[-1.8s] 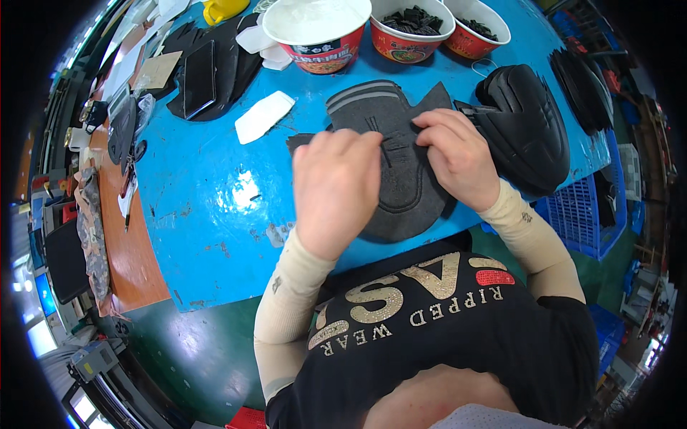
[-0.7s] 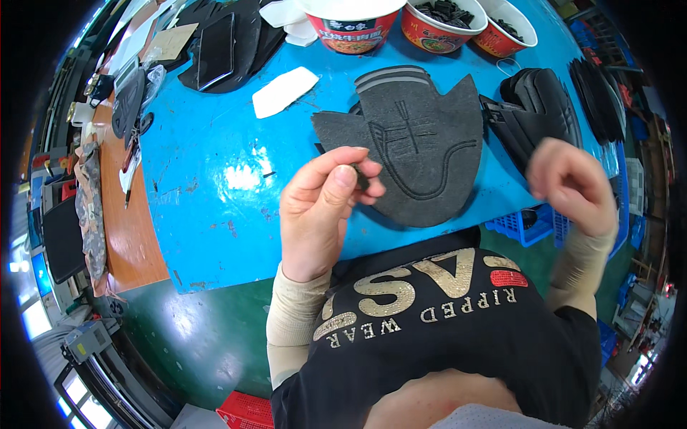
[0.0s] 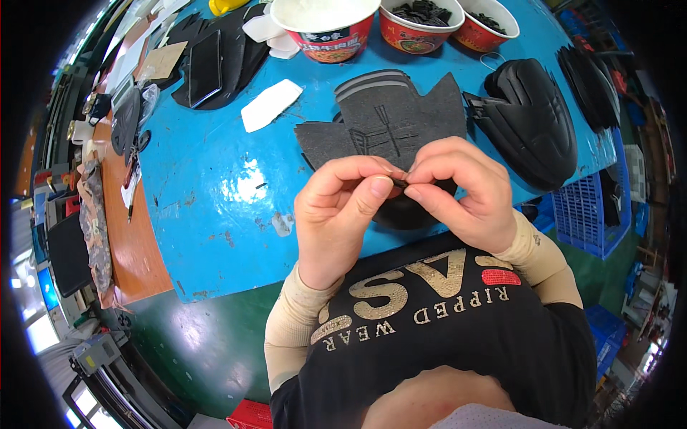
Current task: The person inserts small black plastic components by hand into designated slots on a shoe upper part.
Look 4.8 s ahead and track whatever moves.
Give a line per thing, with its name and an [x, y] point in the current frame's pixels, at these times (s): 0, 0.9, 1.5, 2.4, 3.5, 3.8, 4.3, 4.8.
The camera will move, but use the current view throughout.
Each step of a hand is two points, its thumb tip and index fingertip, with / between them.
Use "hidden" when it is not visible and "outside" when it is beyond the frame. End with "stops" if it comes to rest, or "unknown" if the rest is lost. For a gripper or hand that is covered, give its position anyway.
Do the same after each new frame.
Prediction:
small stack of black plastic strips: [399, 183] hidden hidden hidden [267, 163] stops
small black plastic strips: hidden hidden hidden hidden [298, 171] [366, 164] [394, 167] [387, 181]
left hand: [379, 184]/[380, 163] [372, 182]/[379, 171] [390, 157]/[398, 134] [268, 153]/[267, 140] [285, 172]/[293, 166] [348, 158]/[354, 149] [386, 174]/[386, 164] [378, 187]/[380, 178]
right hand: [413, 192]/[420, 179] [423, 132]/[428, 125] [420, 128]/[423, 122] [451, 144]/[441, 135] [415, 158]/[408, 139] [383, 168]/[376, 146] [402, 175]/[405, 159] [431, 149]/[435, 142]

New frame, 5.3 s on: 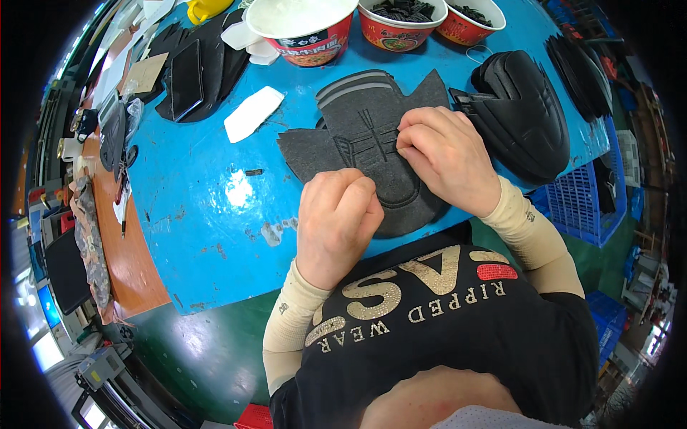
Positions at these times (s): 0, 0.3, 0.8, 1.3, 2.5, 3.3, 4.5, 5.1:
black shoe upper: [376, 152] [376, 152] [376, 152] [376, 152] [376, 152] [376, 152] [407, 143] [516, 117]
left hand: [362, 194]/[368, 187] [380, 180]/[390, 164] [390, 180]/[397, 154] [389, 215]/[393, 202] [377, 190]/[377, 167] [366, 194]/[367, 172] [305, 208]/[301, 190] [295, 178]/[290, 157]
right hand: [407, 152]/[410, 144] [409, 150]/[410, 143] [427, 162]/[413, 145] [404, 207]/[404, 196] [399, 154]/[395, 146] [448, 137]/[453, 103] [468, 106]/[478, 99] [517, 116]/[529, 101]

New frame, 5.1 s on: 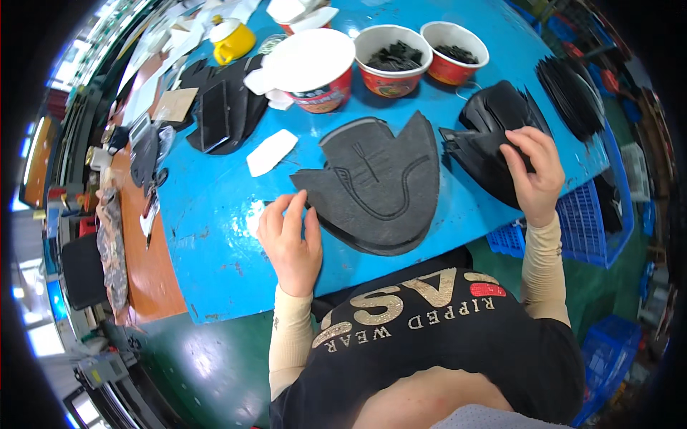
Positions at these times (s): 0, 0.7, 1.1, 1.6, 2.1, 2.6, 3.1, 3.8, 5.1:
bunch of black plastic strips: hidden hidden [396, 53] [384, 44] [382, 42] [399, 71] [377, 149] [365, 212] hidden
left hand: [307, 211]/[303, 192] [264, 211]/[264, 203] [269, 210]/[270, 202] [351, 109]/[336, 77] [385, 49]/[374, 29] [394, 91]/[383, 58] [367, 155]/[373, 132] [365, 220]/[362, 195] [366, 233]/[369, 226]
right hand: [500, 146]/[508, 131] [373, 61]/[372, 62] [387, 40]/[388, 42] [394, 29]/[388, 32] [393, 38]/[390, 34] [414, 66]/[411, 53] [390, 151]/[392, 128] [378, 210]/[379, 195] [399, 157]/[400, 153]

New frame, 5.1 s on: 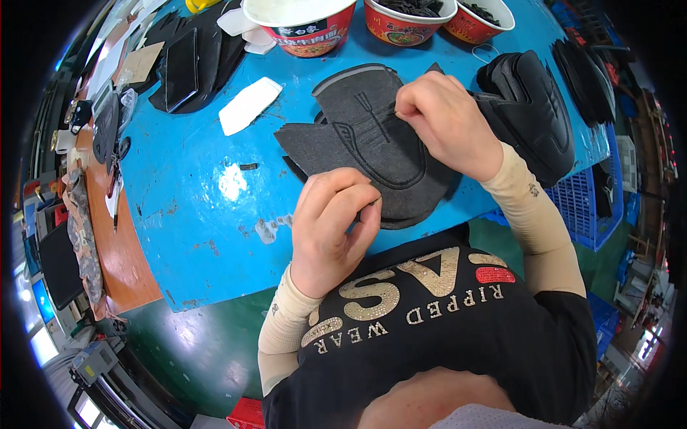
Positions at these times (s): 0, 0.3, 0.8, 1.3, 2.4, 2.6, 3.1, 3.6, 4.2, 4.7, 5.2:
left hand: [365, 202]/[371, 196] [354, 199]/[362, 192] [383, 142]/[383, 129] [382, 147]/[381, 134] [392, 192]/[386, 177] [398, 197]/[394, 176] [368, 172]/[379, 155] [379, 149]/[386, 122] [381, 158]/[391, 139] [359, 174]/[360, 161] [356, 162]/[359, 137]
right hand: [408, 113]/[411, 108] [401, 109]/[398, 106] [398, 111]/[395, 103] [416, 115]/[403, 99] [407, 184]/[419, 162] [416, 185]/[427, 155] [409, 113]/[412, 107] [406, 116]/[409, 107] [422, 143]/[419, 126] [399, 123]/[403, 107] [375, 113]/[373, 107]

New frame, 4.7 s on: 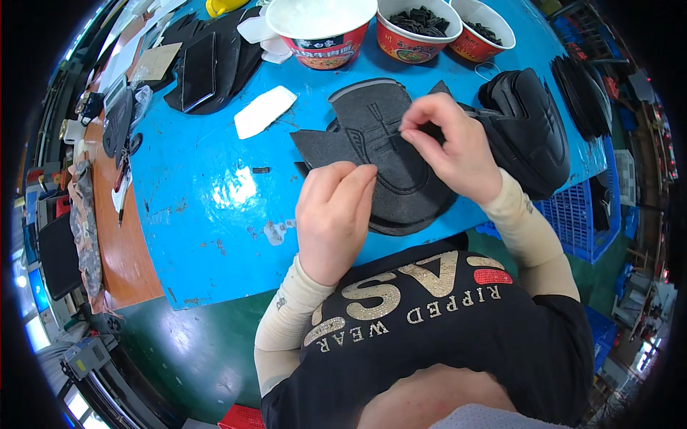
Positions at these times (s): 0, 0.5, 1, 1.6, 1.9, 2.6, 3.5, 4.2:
bunch of black plastic strips: hidden hidden hidden [392, 192] [394, 193] hidden hidden [270, 167]
left hand: [368, 182]/[369, 169] [365, 171]/[370, 147] [365, 161]/[369, 131] [390, 206]/[384, 190] [396, 208]/[389, 186] [357, 181]/[363, 164] [312, 173]/[308, 156] [259, 169]/[261, 156]
right hand: [408, 136]/[412, 120] [385, 125]/[383, 119] [405, 134]/[393, 126] [397, 207]/[402, 197] [398, 207]/[405, 200] [393, 136]/[387, 127] [437, 129]/[425, 116] [448, 144]/[441, 137]

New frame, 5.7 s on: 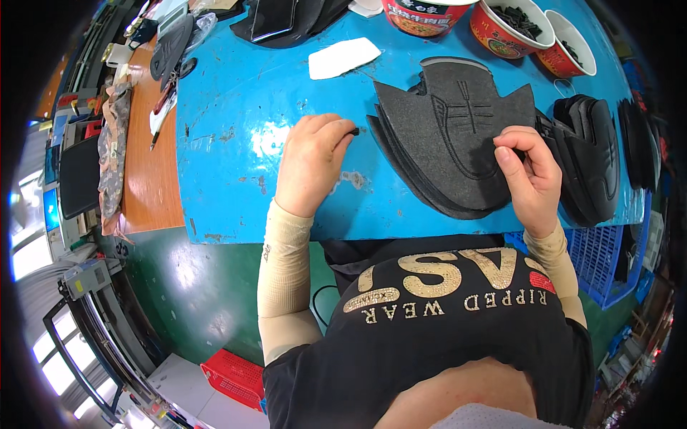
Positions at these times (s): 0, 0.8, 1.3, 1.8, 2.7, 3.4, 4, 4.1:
bunch of black plastic strips: [354, 131] [342, 121] [335, 118] stops
cluster of short black plastic strips: hidden hidden hidden [560, 33] [463, 115] [464, 153] [455, 154] [448, 152]
left hand: [347, 136]/[352, 123] [321, 133]/[324, 122] [303, 127]/[294, 116] [298, 122]/[283, 107] [441, 132]/[446, 115] [447, 156]/[454, 132] [454, 167]/[452, 145] [448, 167]/[444, 141]
right hand: [499, 151]/[500, 142] [554, 51]/[550, 41] [547, 35]/[544, 31] [569, 33]/[565, 34] [499, 104]/[482, 107] [534, 100]/[534, 78] [471, 160]/[488, 137] [466, 158]/[482, 136]

